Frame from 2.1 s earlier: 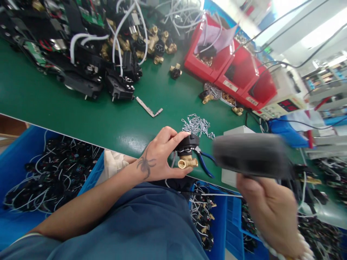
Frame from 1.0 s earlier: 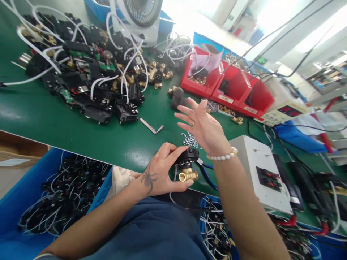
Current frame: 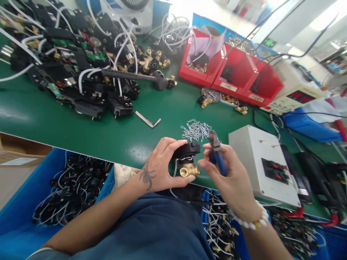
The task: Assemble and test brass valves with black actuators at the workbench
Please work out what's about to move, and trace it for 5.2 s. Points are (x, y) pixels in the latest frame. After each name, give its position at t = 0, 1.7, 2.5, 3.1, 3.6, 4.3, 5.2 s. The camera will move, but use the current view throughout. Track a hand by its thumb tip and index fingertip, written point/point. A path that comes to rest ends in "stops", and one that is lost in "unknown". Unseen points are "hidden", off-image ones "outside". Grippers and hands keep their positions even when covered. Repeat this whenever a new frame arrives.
blue-handled cutting pliers: (217, 153) (221, 163) (207, 165) (263, 169) (209, 167) hidden (225, 166)
left hand: (191, 175)/(189, 143) (191, 173)/(187, 142) (190, 173)/(187, 142) (189, 174)/(188, 144) (191, 175)/(191, 143) (190, 174)/(178, 160) (189, 174)/(177, 161)
right hand: (200, 160)/(205, 151) (220, 167)/(212, 161) (220, 166)/(213, 160) (236, 161)/(230, 155) (215, 173)/(208, 163) unknown

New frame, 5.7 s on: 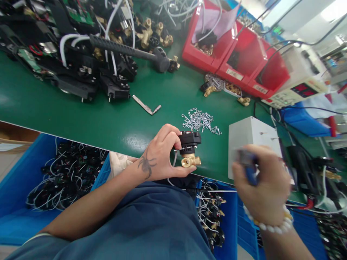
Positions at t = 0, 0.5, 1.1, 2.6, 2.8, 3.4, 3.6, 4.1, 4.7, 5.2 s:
blue-handled cutting pliers: (248, 163) (211, 157) (208, 159) hidden hidden (234, 167) stops
brass valve with black actuator: (189, 147) (188, 147) (189, 147) (222, 170) (222, 170) (216, 161) (217, 162) (223, 170) stops
left hand: (190, 164)/(178, 151) (190, 164)/(178, 151) (190, 164)/(178, 151) (213, 172)/(219, 176) (214, 172)/(220, 179) (224, 146)/(211, 147) (224, 145)/(211, 147) (234, 174)/(216, 150) (237, 188)/(219, 155) (235, 174)/(218, 154)
right hand: (234, 158)/(229, 150) (225, 158)/(217, 153) (226, 158)/(219, 153) (228, 174)/(220, 149) (229, 172)/(219, 149) (289, 127)/(288, 120) (261, 131)/(260, 128) (263, 127)/(259, 127) stops

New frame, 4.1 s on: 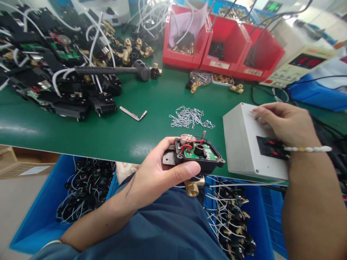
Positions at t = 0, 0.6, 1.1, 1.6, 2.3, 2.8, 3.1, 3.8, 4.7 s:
brass valve with black actuator: (196, 160) (197, 162) (196, 162) (194, 155) (193, 154) (192, 154) (187, 151) (186, 150) (188, 155)
left hand: (201, 162)/(192, 142) (206, 175)/(193, 147) (200, 162)/(194, 146) (185, 140)/(195, 143) (182, 136)/(196, 144) (183, 140)/(192, 139) (173, 136)/(193, 142) (169, 138)/(193, 142) (172, 138)/(196, 148)
right hand: (254, 112)/(252, 112) (256, 111)/(254, 113) (256, 111)/(253, 112) (255, 111)/(253, 113) (256, 110)/(253, 113) (261, 107)/(256, 116) (266, 101)/(258, 116) (263, 106)/(254, 115) (257, 111)/(254, 114)

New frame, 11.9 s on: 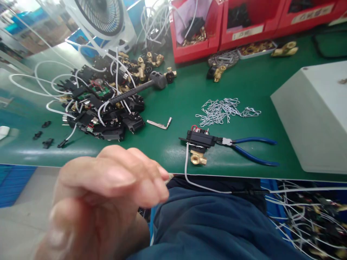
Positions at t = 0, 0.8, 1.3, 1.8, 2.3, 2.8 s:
brass valve with black actuator: (198, 144) (200, 146) (209, 139) (209, 146) (187, 129) (280, 237)
white test cable with black connector: (293, 191) (293, 191) (314, 198) (314, 199) (317, 194) hidden

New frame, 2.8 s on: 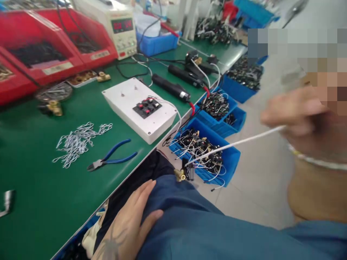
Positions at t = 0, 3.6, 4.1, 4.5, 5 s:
white test cable with black connector: hidden hidden (168, 147) (162, 139) (159, 143)

